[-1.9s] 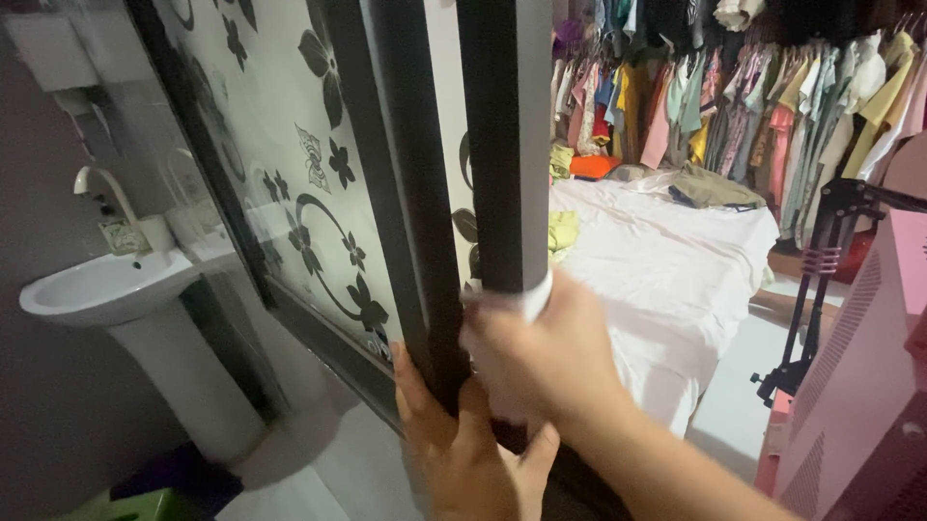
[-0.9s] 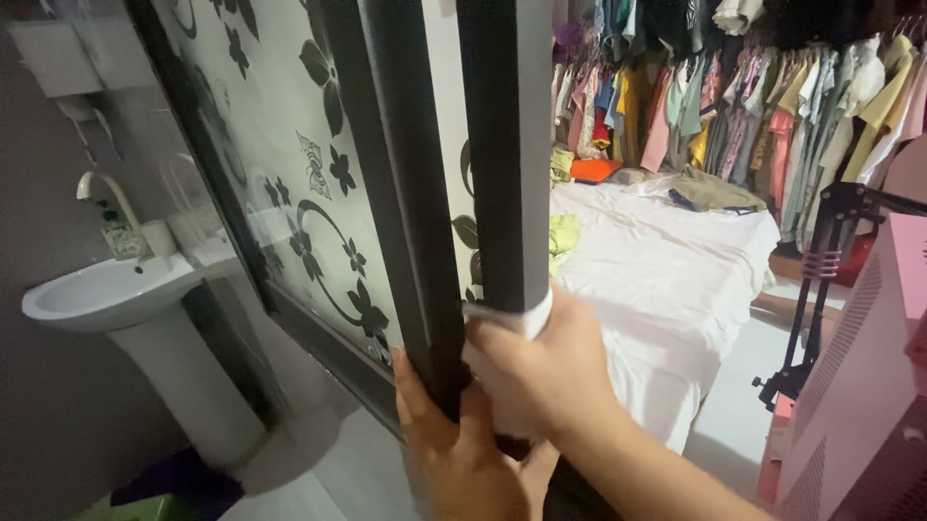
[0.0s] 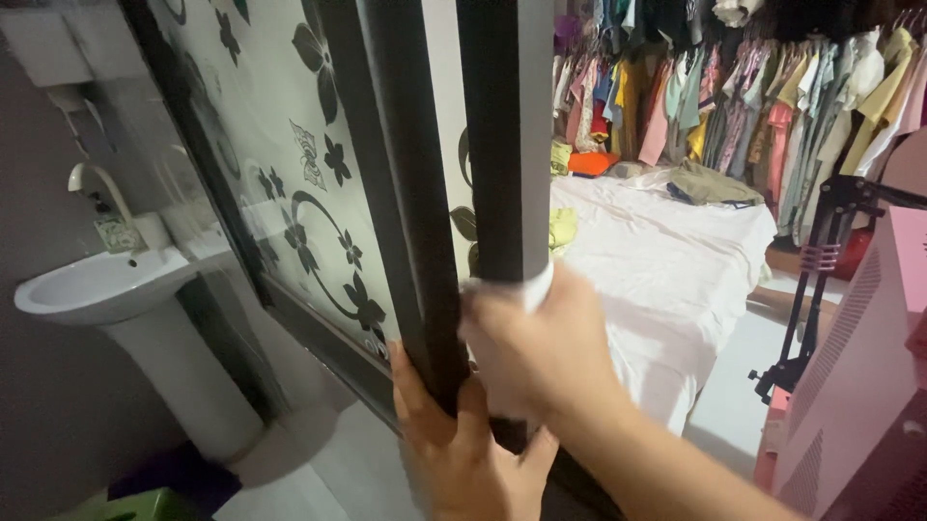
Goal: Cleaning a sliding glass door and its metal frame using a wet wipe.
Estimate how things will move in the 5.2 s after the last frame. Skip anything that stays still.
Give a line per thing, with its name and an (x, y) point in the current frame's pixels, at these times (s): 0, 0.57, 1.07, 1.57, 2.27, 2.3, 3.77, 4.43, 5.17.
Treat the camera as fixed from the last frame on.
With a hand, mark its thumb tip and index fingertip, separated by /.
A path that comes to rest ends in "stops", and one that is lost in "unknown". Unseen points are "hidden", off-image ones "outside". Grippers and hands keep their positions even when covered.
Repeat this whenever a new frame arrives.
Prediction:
white wet wipe: (504, 311) (507, 351) (487, 175) (477, 131) (492, 183) (496, 206) (507, 217) (437, 236) (460, 324)
black-framed floral glass sliding panel: (293, 177) (293, 177) (293, 177) (293, 177) (293, 177) (293, 177) (319, 186) (325, 189) (315, 181)
left hand: (547, 427)/(472, 353) (521, 403)/(465, 348) (551, 418)/(478, 371) (545, 419)/(474, 371) (546, 422)/(476, 373) (547, 423)/(477, 373) (521, 418)/(464, 378) (520, 424)/(469, 375) (508, 435)/(464, 390)
right hand: (479, 307)/(480, 290) (475, 355)/(477, 328) (465, 122)/(461, 103) (450, 50)/(456, 62) (454, 116)/(475, 103) (457, 147)/(475, 135) (611, 140)/(511, 204) (407, 139)/(484, 41) (433, 306)/(509, 263)

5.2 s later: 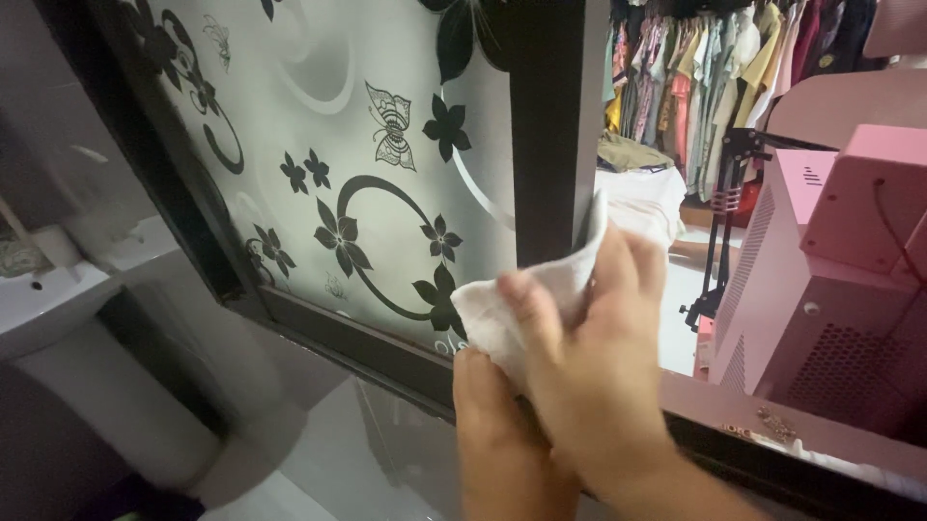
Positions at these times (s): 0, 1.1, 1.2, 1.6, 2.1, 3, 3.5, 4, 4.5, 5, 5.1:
white wet wipe: (529, 297) (504, 161) (512, 236) (514, 308) (522, 34) (518, 322) (527, 324) (517, 295) (525, 339) (508, 94) (503, 83)
left hand: (570, 401)/(521, 364) (562, 394)/(514, 355) (566, 394)/(520, 345) (559, 409)/(511, 352) (560, 400)/(515, 364) (568, 408)/(515, 350) (561, 430)/(511, 367) (554, 438)/(507, 377) (554, 434)/(505, 381) (563, 421)/(510, 379) (562, 420)/(510, 375)
right hand: (504, 281)/(568, 232) (483, 105)/(523, 59) (496, 200)/(540, 157) (502, 280)/(533, 242) (452, 73)/(448, 62) (497, 299)/(518, 245) (501, 292)/(538, 231) (492, 259)/(512, 206) (496, 307)/(530, 271) (479, 47)/(470, 47) (488, 55)/(478, 42)

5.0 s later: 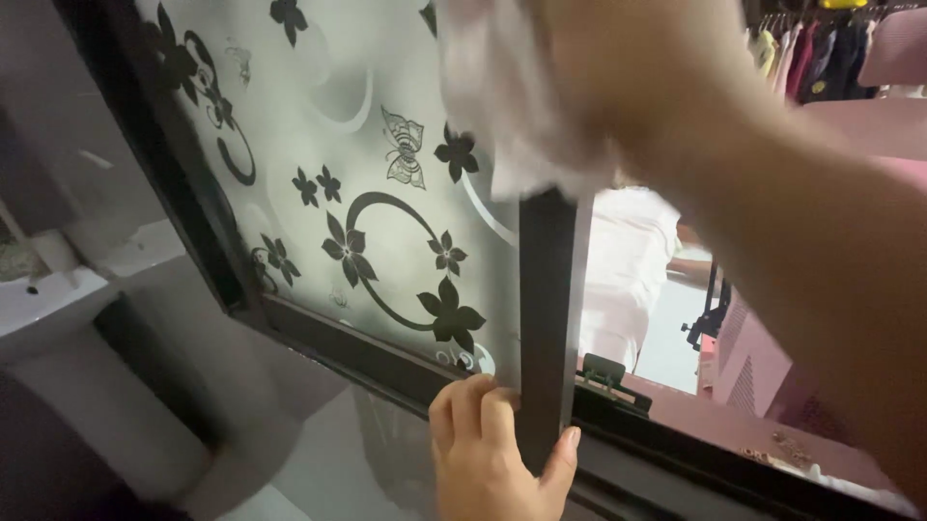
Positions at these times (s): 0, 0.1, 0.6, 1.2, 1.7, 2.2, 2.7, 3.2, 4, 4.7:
white wet wipe: (521, 109) (517, 98) (524, 354) (519, 245) (665, 317) (634, 464) (723, 424) (762, 505) outside outside
black-framed floral glass sliding panel: (355, 177) (355, 177) (353, 176) (355, 169) (342, 168) (331, 170) (369, 189) stops
left hand: (565, 440)/(512, 395) (565, 438)/(512, 391) (576, 436)/(508, 391) (562, 434)/(510, 397) (552, 425)/(499, 387) (528, 421)/(479, 387) (750, 479)/(705, 434) (780, 496)/(758, 478) (786, 511)/(796, 474) (784, 483)/(746, 427)
right hand: (495, 62)/(485, 61) (503, 70)/(493, 57) (504, 308)/(538, 281) (529, 204)/(547, 157) (667, 300)/(653, 289) (615, 510)/(591, 458) (716, 434)/(678, 409) (769, 472)/(720, 434) (798, 480)/(790, 451) (924, 492)/outside

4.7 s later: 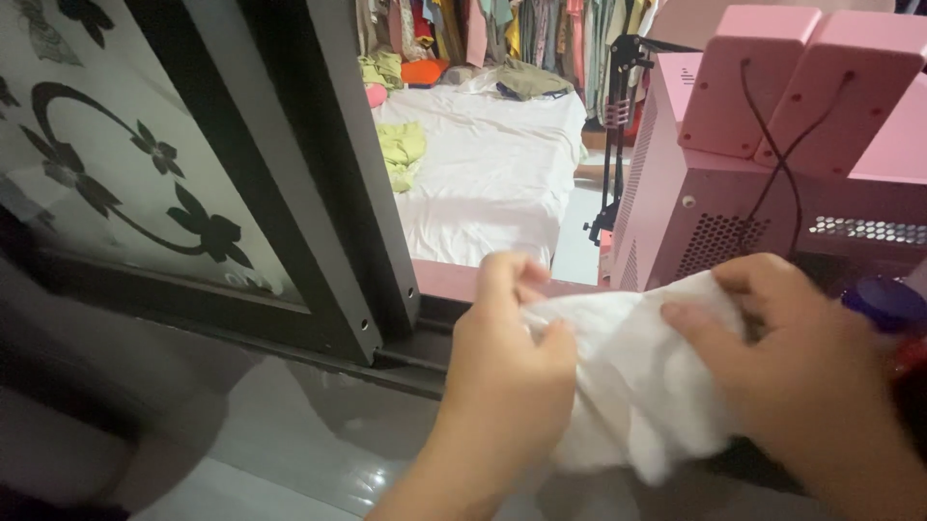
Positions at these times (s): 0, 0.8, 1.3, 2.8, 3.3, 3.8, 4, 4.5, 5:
white wet wipe: (637, 376) (513, 336) (534, 343) (635, 376) (475, 355) (587, 386) (655, 396) (524, 374) (500, 365)
left hand: (560, 334)/(538, 294) (575, 456)/(523, 347) (603, 430)/(565, 356) (642, 430)/(646, 391) (468, 397)/(467, 356) (581, 439)/(582, 392) (660, 453)/(666, 416) (506, 408)/(509, 388) (469, 398)/(479, 385)
right hand: (674, 315)/(703, 295) (573, 414)/(548, 358) (596, 418)/(559, 352) outside/(668, 425) (493, 479)/(477, 393) outside/(603, 433) outside/(675, 446) (539, 516)/(523, 408) outside/(497, 409)

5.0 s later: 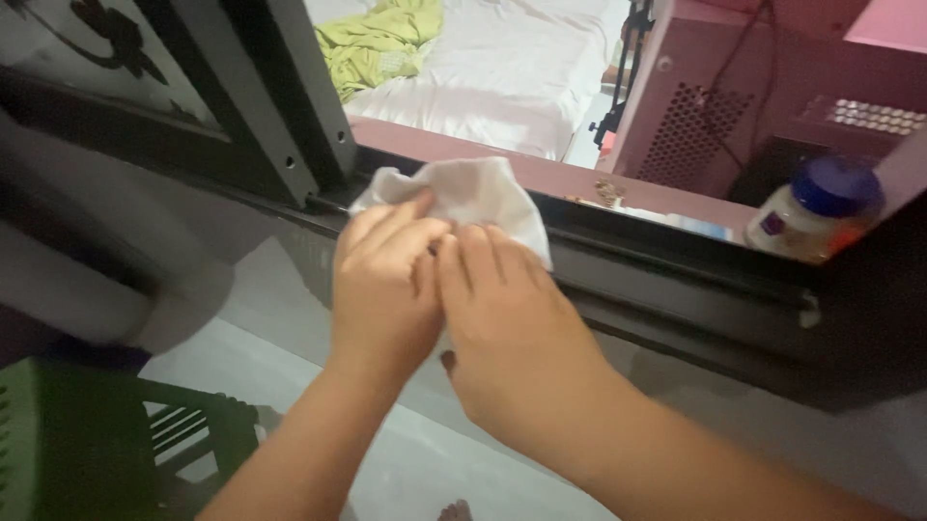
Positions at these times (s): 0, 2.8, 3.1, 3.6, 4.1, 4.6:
white wet wipe: (456, 210) hidden hidden outside outside outside

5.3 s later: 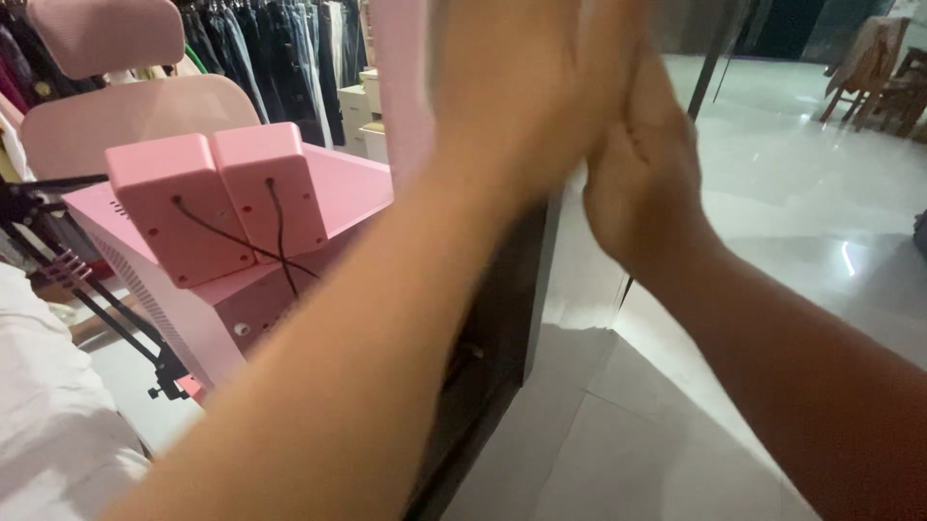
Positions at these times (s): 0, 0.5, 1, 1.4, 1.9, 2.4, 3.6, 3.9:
white wet wipe: (479, 123) (508, 151) (483, 36) (457, 97) (464, 201) (450, 107) (487, 256) (459, 83)
right hand: (579, 109)/(586, 50) (592, 239)/(594, 155) (600, 241)/(582, 163) (606, 249)/(589, 155) (599, 261)/(585, 162) (599, 269)/(581, 163) (582, 265)/(589, 168) (580, 255)/(573, 236)

